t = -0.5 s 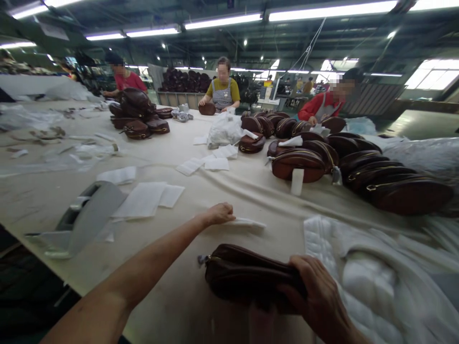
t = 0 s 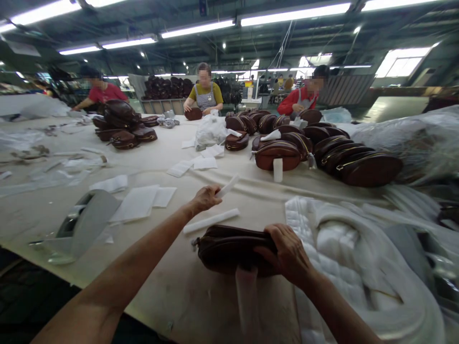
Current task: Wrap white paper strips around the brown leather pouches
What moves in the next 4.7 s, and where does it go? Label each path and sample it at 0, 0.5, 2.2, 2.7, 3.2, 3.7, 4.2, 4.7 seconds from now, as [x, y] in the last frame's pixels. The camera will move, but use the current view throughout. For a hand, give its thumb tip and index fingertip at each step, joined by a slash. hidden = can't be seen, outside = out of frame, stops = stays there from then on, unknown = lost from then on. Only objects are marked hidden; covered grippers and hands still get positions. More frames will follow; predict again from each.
brown leather pouch: [237, 250] [242, 255] [263, 242] [257, 245] [251, 249] [239, 258] hidden hidden
narrow white foam stick: [221, 192] [251, 232] [296, 242] [280, 236] [268, 232] [254, 236] hidden hidden
bundle of white paper strips: [351, 263] [351, 263] [351, 263] [357, 287] [362, 294] [352, 277] [377, 287] [306, 245]
left hand: [221, 200]/[219, 198] [240, 230]/[245, 231] unknown
right hand: [256, 246]/[264, 236] [261, 247]/[294, 209] [277, 251]/[275, 230] outside [300, 267]/[304, 252] [278, 251]/[281, 245] [393, 306]/[385, 292] outside

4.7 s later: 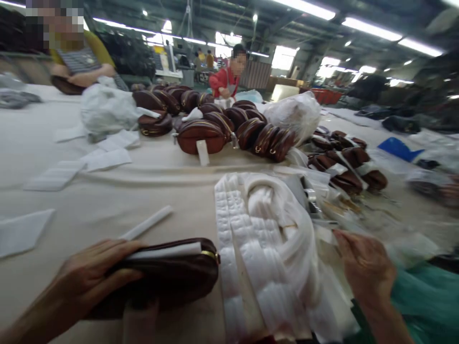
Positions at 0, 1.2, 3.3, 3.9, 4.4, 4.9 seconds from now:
brown leather pouch: hidden [153, 285] [171, 255] [166, 263] [169, 261] [165, 264]
white paper wrapping strip: hidden [185, 205] [144, 209] [145, 211] [159, 209] [162, 227]
right hand: [329, 236]/[330, 234] [191, 223]/[192, 215] [184, 320]/[206, 324] [157, 216]/[151, 212] [158, 216]/[163, 212] [144, 239]/[150, 239]

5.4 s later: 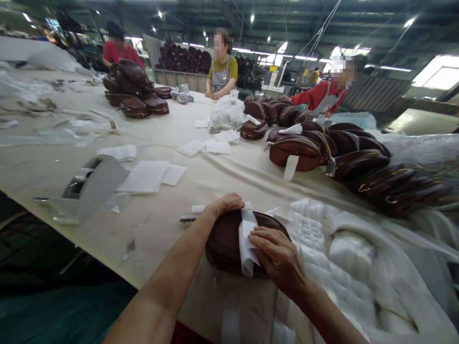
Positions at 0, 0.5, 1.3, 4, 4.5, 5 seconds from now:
white paper wrapping strip: [248, 225] [247, 228] [247, 236] hidden [255, 237] [253, 232]
long white foam strip: hidden hidden hidden hidden outside [288, 283]
left hand: [246, 211]/[244, 208] [247, 209]/[240, 209] [239, 261]/[249, 222] unknown
right hand: [257, 246]/[246, 239] [248, 254]/[239, 246] [271, 280]/[242, 252] unknown

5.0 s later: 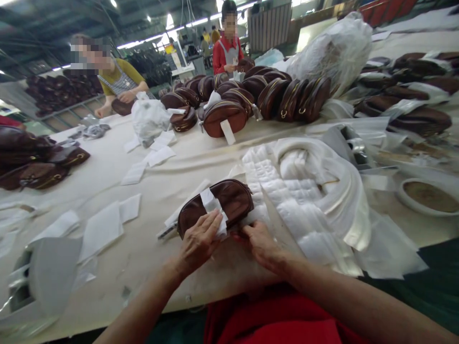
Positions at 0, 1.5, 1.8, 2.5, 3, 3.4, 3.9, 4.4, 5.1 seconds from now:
white paper wrapping strip: [212, 204] [209, 209] [212, 211] [211, 213] [211, 213] [211, 214] [214, 214] [212, 215] [210, 212]
long white foam strip: [255, 218] [217, 233] stops
left hand: [221, 234]/[223, 215] [219, 236]/[223, 222] [219, 236]/[225, 223] [219, 236]/[224, 224] [221, 235]/[222, 230] [223, 233]/[223, 228] [225, 233]/[227, 227] [224, 232]/[227, 226] [223, 243]/[225, 231]
right hand: [237, 228]/[239, 227] [248, 257]/[233, 260] [248, 254]/[237, 261] [238, 244]/[231, 252] [239, 244]/[232, 251] [249, 269]/[238, 270] [250, 275]/[240, 278] [255, 268]/[241, 277] [205, 200]/[207, 203]

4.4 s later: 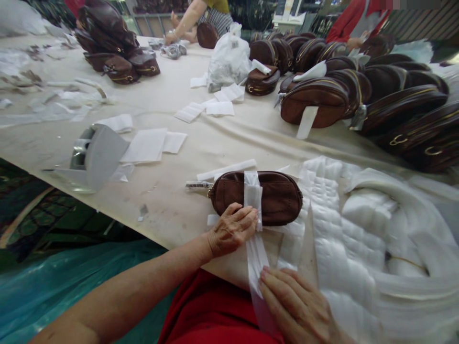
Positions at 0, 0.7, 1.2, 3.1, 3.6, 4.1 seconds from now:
brown leather pouch: [257, 198] [250, 198] [253, 195] hidden [245, 196] [254, 199]
white paper wrapping strip: [253, 203] [251, 197] [250, 194] hidden [254, 194] [252, 193]
left hand: [253, 225]/[259, 221] [248, 235]/[255, 225] [249, 221]/[254, 221] unknown
right hand: [286, 299]/[258, 289] [253, 182]/[252, 186] [249, 182]/[251, 188] outside outside [340, 229]/[341, 228]

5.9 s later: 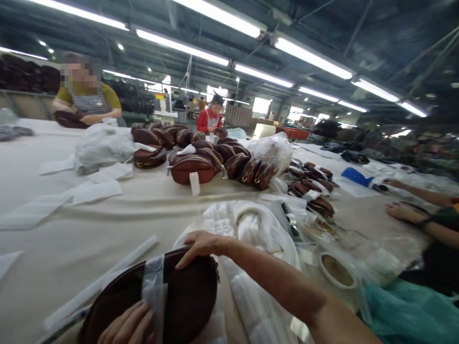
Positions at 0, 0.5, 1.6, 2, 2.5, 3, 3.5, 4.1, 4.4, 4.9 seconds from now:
brown leather pouch: [154, 298] [304, 167] hidden hidden hidden hidden hidden hidden hidden hidden
brown leather pouch: [192, 170] [192, 170] [192, 170] [192, 170] [192, 170] [192, 170] [191, 172] [176, 196] [160, 294] [173, 287]
narrow white foam stick: [102, 282] [102, 282] [102, 282] [102, 282] [122, 265] [153, 236] [160, 234] [108, 246] [94, 246] [158, 284]
bundle of white paper strips: [247, 253] [247, 253] [268, 242] [267, 226] [265, 226] [263, 221] stops
white paper wrapping strip: [154, 291] [305, 159] hidden hidden hidden hidden hidden hidden hidden hidden
left hand: [148, 331]/[154, 315] [161, 315]/[167, 303] [217, 220]/[212, 213] [232, 207]/[231, 203] [133, 266]/[130, 257] [154, 240]/[156, 240] [166, 236]/[169, 229] [118, 237]/[121, 239] [102, 249]/[93, 252] [171, 276]/[173, 284]
right hand: [173, 274]/[181, 263] [325, 175]/[317, 182] [227, 261]/[221, 249] [239, 246]/[233, 234] [240, 242]/[234, 232] [204, 220]/[198, 215] [194, 168]/[192, 163] [185, 190]/[188, 191] [171, 287]/[165, 295] [190, 294]/[169, 291]

